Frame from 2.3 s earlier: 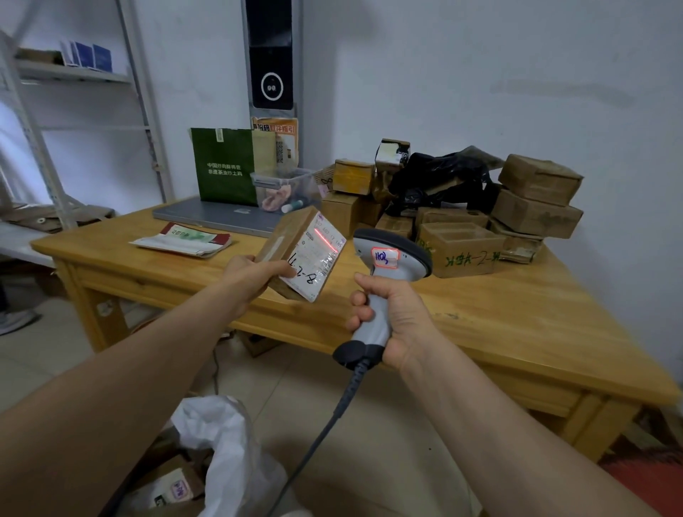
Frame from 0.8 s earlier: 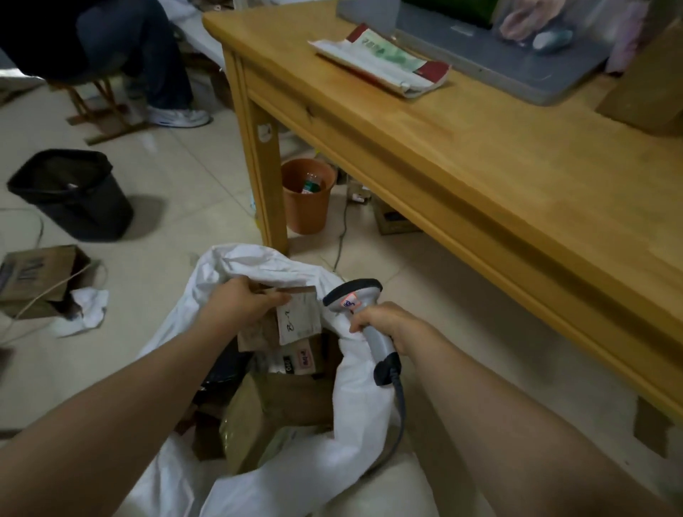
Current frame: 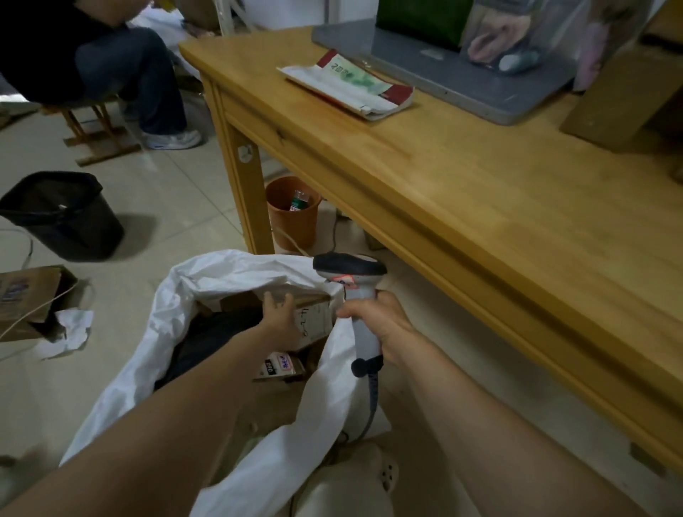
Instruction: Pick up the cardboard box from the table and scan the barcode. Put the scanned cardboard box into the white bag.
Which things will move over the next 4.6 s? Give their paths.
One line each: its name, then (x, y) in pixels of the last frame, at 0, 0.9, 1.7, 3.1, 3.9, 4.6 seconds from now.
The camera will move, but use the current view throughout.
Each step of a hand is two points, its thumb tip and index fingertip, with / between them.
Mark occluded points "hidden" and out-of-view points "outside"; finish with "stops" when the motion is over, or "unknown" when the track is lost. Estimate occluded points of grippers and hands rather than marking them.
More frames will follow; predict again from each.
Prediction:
grey barcode scanner: (360, 302) outside outside hidden outside (504, 352)
small cardboard box marked 8-2: (304, 320) hidden hidden (305, 342) stops
cardboard box with green YBK letters: hidden hidden outside hidden hidden (231, 370)
left hand: (304, 338)/(288, 290) outside outside outside outside (352, 132)/(300, 107)
right hand: (337, 311)/(350, 301) outside outside unknown

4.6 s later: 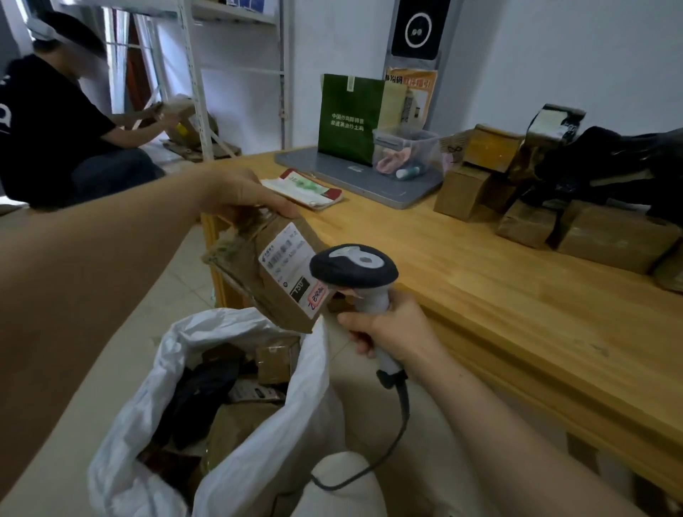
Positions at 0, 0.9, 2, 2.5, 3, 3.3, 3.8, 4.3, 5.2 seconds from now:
grey barcode scanner: (366, 293) (316, 324) (338, 328) (342, 337) (347, 337) (347, 342) (319, 352) (298, 295) (289, 289)
large white bag: (229, 421) (234, 379) (269, 359) (259, 353) (275, 356) (262, 357) (235, 409) (212, 379) (216, 377)
cardboard box with green YBK letters: (272, 269) (262, 316) (270, 306) (268, 323) (296, 326) (299, 342) (256, 330) stops
left hand: (301, 216)/(276, 206) (273, 348)/(267, 327) (293, 339)/(293, 322) (290, 358)/(297, 342) (297, 330)/(279, 321) (300, 331)/(270, 336) (168, 386)/(144, 382) (101, 334)/(84, 341) (98, 338)/(101, 341)
right hand: (339, 318)/(347, 312) (303, 332)/(312, 330) (321, 336)/(327, 327) (323, 346)/(329, 337) (328, 339)/(337, 336) (328, 350)/(336, 341) (303, 359)/(312, 357) (286, 309)/(297, 301) (276, 306)/(286, 295)

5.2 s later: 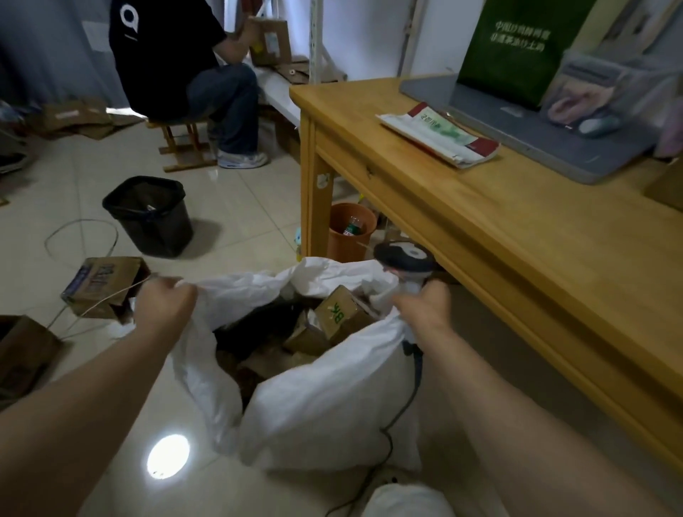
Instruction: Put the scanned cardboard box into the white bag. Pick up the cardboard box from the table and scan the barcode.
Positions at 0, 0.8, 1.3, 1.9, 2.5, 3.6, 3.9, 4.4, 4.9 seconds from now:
grey barcode scanner: (408, 277) (423, 338) (516, 366) outside outside outside outside outside outside
large white bag: (304, 368) (315, 392) (355, 464) hidden hidden hidden hidden hidden hidden
left hand: (187, 289)/(190, 292) (199, 337)/(172, 322) (391, 301)/(374, 264) outside outside outside outside outside outside
right hand: (387, 297)/(400, 282) (408, 356)/(418, 344) (475, 351)/(483, 369) outside outside outside outside outside outside

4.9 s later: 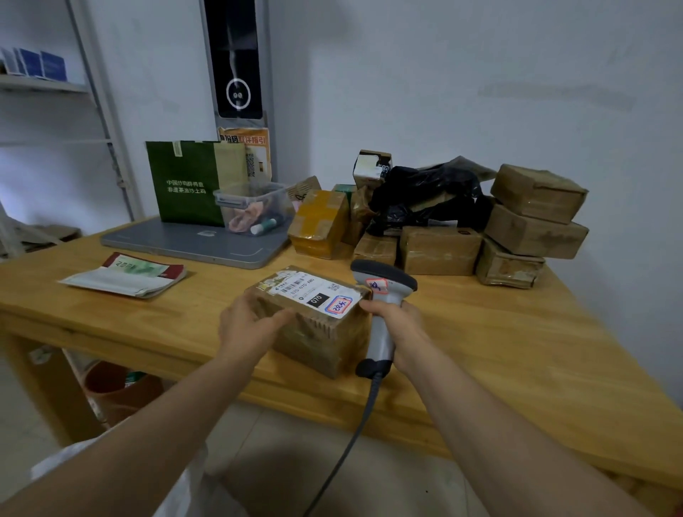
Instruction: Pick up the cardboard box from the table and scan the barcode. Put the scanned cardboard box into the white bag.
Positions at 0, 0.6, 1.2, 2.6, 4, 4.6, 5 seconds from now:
grey barcode scanner: (382, 309) (338, 326) (285, 390) (303, 361) (235, 407) (371, 254) (366, 260)
large white bag: (160, 480) (160, 480) (160, 480) (160, 480) outside outside (133, 502)
cardboard box with 070 label: (314, 320) (275, 333) (211, 308) (215, 305) outside stops
left hand: (297, 306)/(276, 295) (267, 330)/(262, 337) (206, 368)/(164, 328) (210, 360)/(182, 313) (123, 435)/(124, 429) (326, 243)/(295, 231) (331, 236)/(293, 222)
right hand: (357, 304)/(369, 302) (308, 326)/(325, 321) (246, 390)/(254, 398) (267, 380)/(275, 378) (201, 423)/(206, 417) (349, 254)/(353, 255) (346, 257)/(350, 259)

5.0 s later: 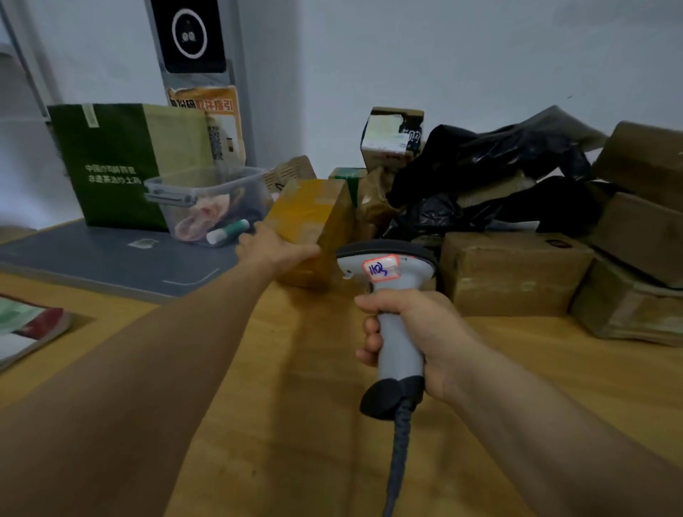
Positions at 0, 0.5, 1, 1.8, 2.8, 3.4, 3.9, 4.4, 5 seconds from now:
grey barcode scanner: (393, 314) outside hidden hidden hidden hidden outside outside hidden
cardboard box with yellow tape: (309, 229) (240, 410) (190, 501) hidden hidden hidden hidden hidden hidden
left hand: (324, 251)/(263, 227) (215, 361)/(195, 372) (262, 493)/(181, 407) unknown
right hand: (350, 309)/(358, 312) outside unknown

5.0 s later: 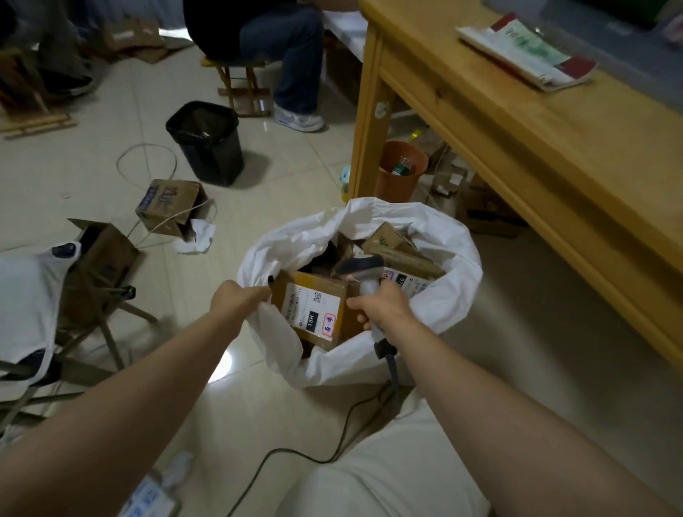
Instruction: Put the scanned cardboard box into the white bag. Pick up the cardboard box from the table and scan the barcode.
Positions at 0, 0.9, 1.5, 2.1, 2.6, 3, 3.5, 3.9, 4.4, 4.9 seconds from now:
grey barcode scanner: (368, 290) outside outside outside outside outside outside outside outside outside
large white bag: (357, 298) outside stops
left hand: (266, 293)/(248, 296) outside outside outside outside outside outside outside outside outside
right hand: (349, 301)/(360, 297) outside outside outside outside outside outside outside outside outside

